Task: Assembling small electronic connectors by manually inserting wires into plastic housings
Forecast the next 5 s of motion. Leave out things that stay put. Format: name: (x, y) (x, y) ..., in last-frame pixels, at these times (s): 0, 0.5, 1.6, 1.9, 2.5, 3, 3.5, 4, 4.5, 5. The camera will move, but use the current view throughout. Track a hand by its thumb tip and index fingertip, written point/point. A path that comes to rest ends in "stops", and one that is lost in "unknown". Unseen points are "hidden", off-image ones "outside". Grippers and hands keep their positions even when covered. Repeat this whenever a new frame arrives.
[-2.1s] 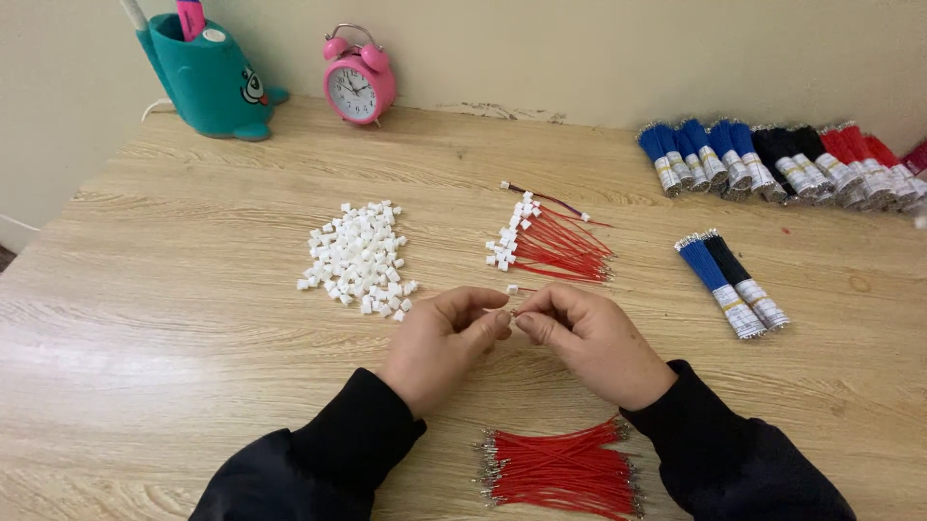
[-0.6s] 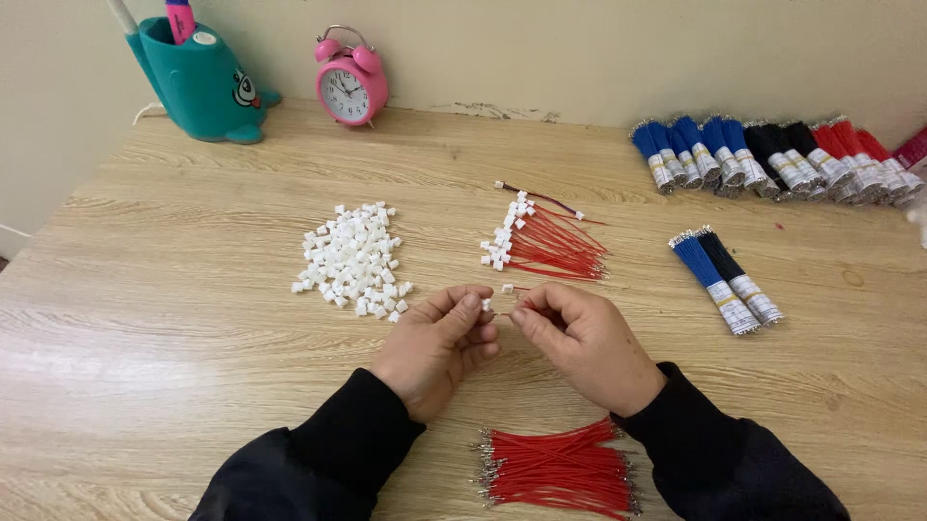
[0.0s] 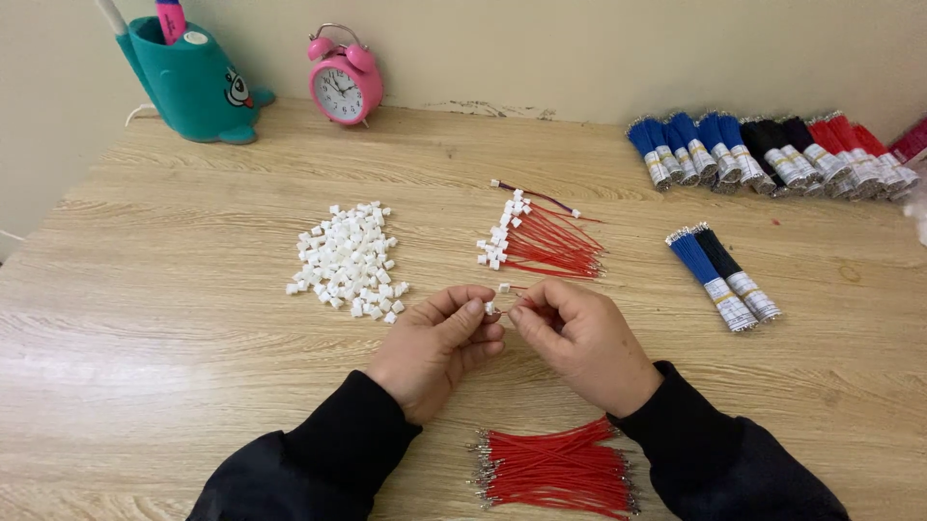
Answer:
red wire: (505, 311) (504, 313) (512, 310) (527, 304) hidden hidden hidden hidden hidden hidden
white connector housing: hidden hidden hidden hidden hidden (473, 296) (485, 308) (492, 307) (493, 310) (496, 315)
red wire: hidden hidden hidden hidden (513, 305) (508, 304) (505, 307) (505, 310) (506, 313) (527, 316)
left hand: (478, 302)/(491, 296) (480, 302)/(492, 300) (487, 307)/(490, 288) (400, 284)/(396, 266) (489, 309)/(488, 297) (460, 289)/(480, 291) (479, 306)/(491, 296) (480, 305)/(494, 300) (482, 308)/(496, 301) (490, 311)/(499, 305)
right hand: (516, 314)/(516, 316) (516, 316)/(517, 317) (515, 314)/(512, 306) (537, 286)/(525, 280) (522, 309)/(525, 308) (516, 303)/(505, 301) (516, 317)/(508, 306) (514, 318)/(510, 315) (514, 318)/(510, 319) (505, 323)/(502, 324)

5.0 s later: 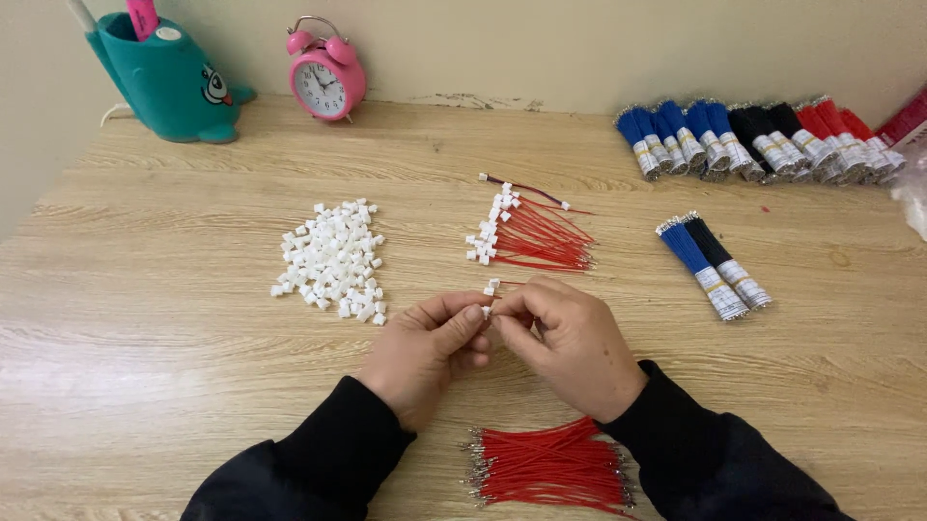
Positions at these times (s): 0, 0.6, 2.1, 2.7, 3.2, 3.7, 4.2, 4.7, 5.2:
bunch of red wires: hidden hidden (533, 424) (538, 405) (710, 279) (626, 329) (594, 326) (564, 308) (536, 290)
red wire: (518, 312) (541, 314) (541, 314) (541, 314) (541, 314) (541, 314) hidden hidden hidden
left hand: (480, 308)/(489, 301) (449, 288)/(460, 287) (541, 507)/(525, 446) (546, 498)/(507, 412) (536, 474)/(515, 459) (499, 341)/(500, 320) (510, 276)/(503, 261) (567, 218)/(568, 236) (507, 301)/(514, 297)
right hand: (495, 319)/(492, 321) (522, 347)/(508, 327) (534, 432)/(513, 432) (542, 416)/(522, 414) (709, 281)/(701, 277) (632, 309)/(623, 295) (589, 304)/(571, 280) (528, 336)/(536, 361) (528, 296)/(518, 306)

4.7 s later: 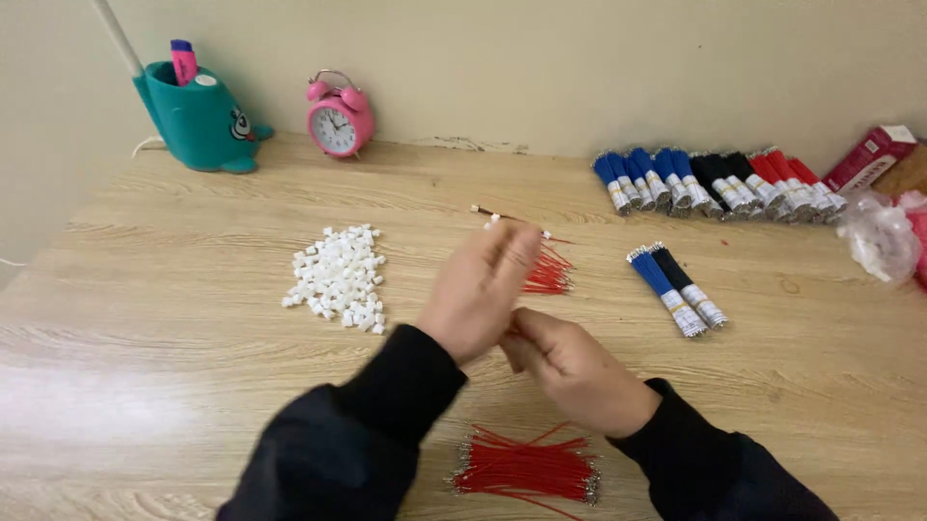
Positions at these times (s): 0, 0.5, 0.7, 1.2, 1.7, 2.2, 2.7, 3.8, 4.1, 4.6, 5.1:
bunch of red wires: (539, 318) (516, 303) (522, 314) (526, 308) (530, 310) (531, 308) (532, 309) (532, 323) (527, 327) (525, 312) (551, 276)
white connector housing: hidden hidden hidden hidden hidden hidden (479, 315) (487, 325) (497, 325) (492, 311) (486, 314)
red wire: hidden hidden hidden hidden (498, 320) (500, 315) (499, 316) (501, 326) (503, 321) (505, 314) (525, 324)
left hand: (535, 234)/(538, 252) (490, 312)/(496, 310) (500, 320)/(499, 321) (492, 310)/(494, 318) (468, 328)/(476, 307) (470, 306)/(486, 304) (471, 315)/(479, 300) (480, 325)/(490, 312) (485, 330)/(494, 318) (392, 314)/(400, 295) (401, 324)/(398, 326)
right hand: (506, 339)/(513, 360) (508, 308)/(500, 318) (505, 314)/(497, 322) (512, 302)/(503, 315) (509, 316)/(502, 313) (511, 312)/(502, 311) (512, 310)/(503, 310) (510, 324)/(516, 327) (507, 330)/(510, 331) (513, 316)/(511, 308) (550, 279)/(536, 270)

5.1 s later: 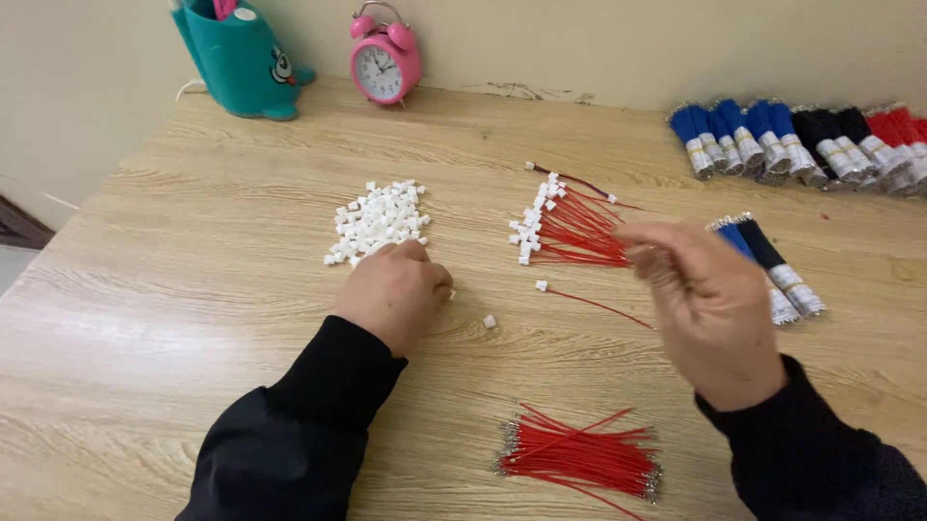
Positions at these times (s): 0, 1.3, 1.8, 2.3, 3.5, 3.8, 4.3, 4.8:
bunch of red wires: (637, 249) (594, 298) (595, 294) (595, 296) (584, 307) (596, 289) (646, 249) (598, 294)
left hand: (448, 290)/(444, 291) (542, 309)/(543, 303) (537, 304)/(541, 294) (539, 309)/(541, 288) (543, 320)/(544, 301) (421, 294)/(424, 277) (457, 304)/(440, 275) (513, 302)/(513, 283)
right hand: (636, 253)/(618, 241) (554, 313)/(554, 303) (562, 304)/(558, 297) (569, 299)/(563, 300) (566, 316)/(564, 310) (577, 289)/(571, 284) (631, 249)/(618, 240) (557, 303)/(558, 306)

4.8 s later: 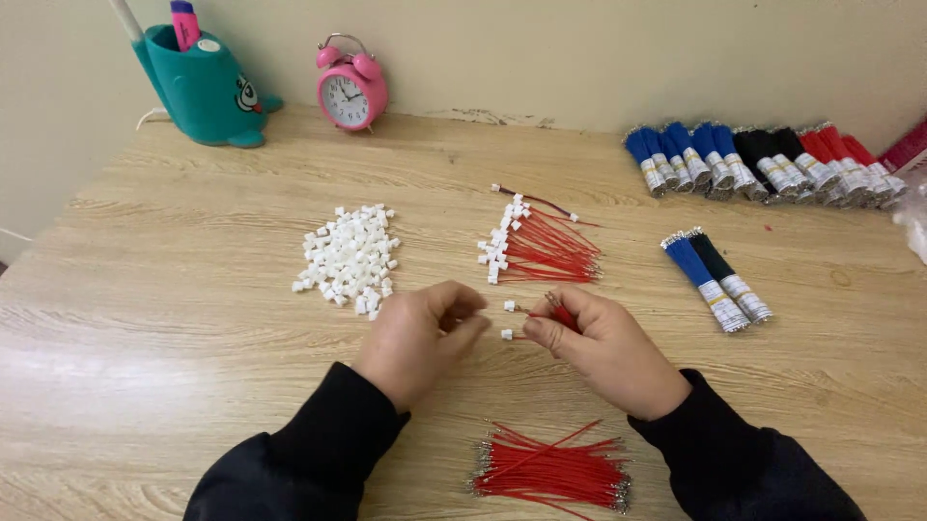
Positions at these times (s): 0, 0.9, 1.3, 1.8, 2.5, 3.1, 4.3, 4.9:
bunch of red wires: (562, 313) (558, 312) (562, 313) (563, 316) (553, 325) (672, 245) (570, 305) (571, 308)
red wire with white connector: hidden hidden hidden (522, 323) (529, 325) (573, 316) (550, 291) (550, 291)
left hand: (483, 323)/(482, 305) (507, 320)/(511, 323) (501, 324)/(511, 317) (499, 325)/(505, 314) (507, 327)/(510, 316) (503, 318)/(507, 310) (470, 325)/(461, 312) (505, 308)/(509, 309)
right hand: (524, 322)/(525, 326) (527, 309)/(526, 329) (526, 320)/(523, 322) (527, 335)/(527, 326) (528, 336)/(531, 331) (660, 227)/(633, 239) (544, 314)/(536, 309) (542, 310)/(531, 313)

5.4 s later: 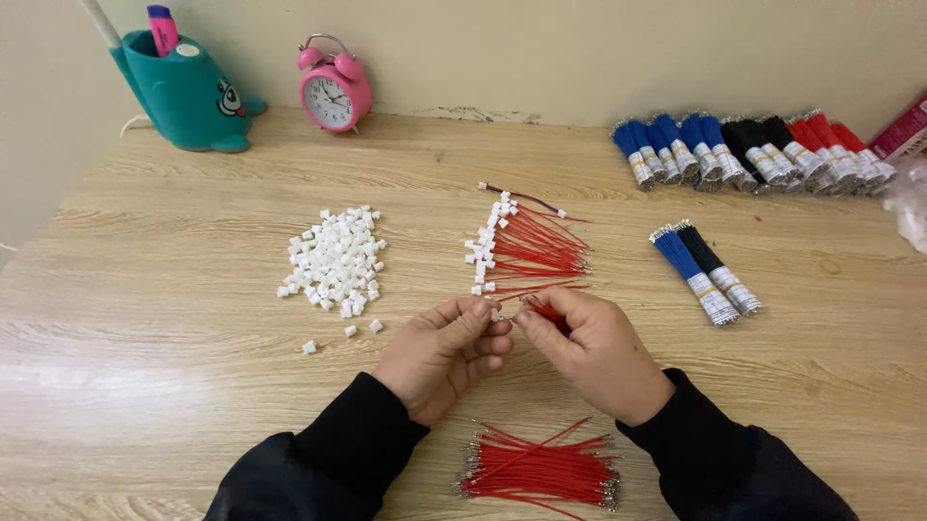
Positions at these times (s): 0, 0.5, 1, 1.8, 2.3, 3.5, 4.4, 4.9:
bunch of red wires: (546, 311) (546, 314) (530, 321) (540, 294) (515, 319) (539, 317) (528, 324) (589, 256)
red wire with white connector: hidden hidden hidden hidden hidden (499, 327) (500, 335) (519, 336)
left hand: (483, 305)/(498, 311) (490, 309)/(501, 313) (499, 315)/(502, 319) (440, 328)/(435, 315) (496, 324)/(497, 318) (502, 339)/(496, 314) (506, 343)/(507, 320) (413, 330)/(428, 312)
right hand: (528, 317)/(521, 322) (522, 319)/(529, 320) (514, 325)/(512, 328) (538, 304)/(520, 300) (509, 321)/(500, 333) (516, 327)/(512, 331) (511, 333)/(509, 338) (584, 265)/(580, 255)

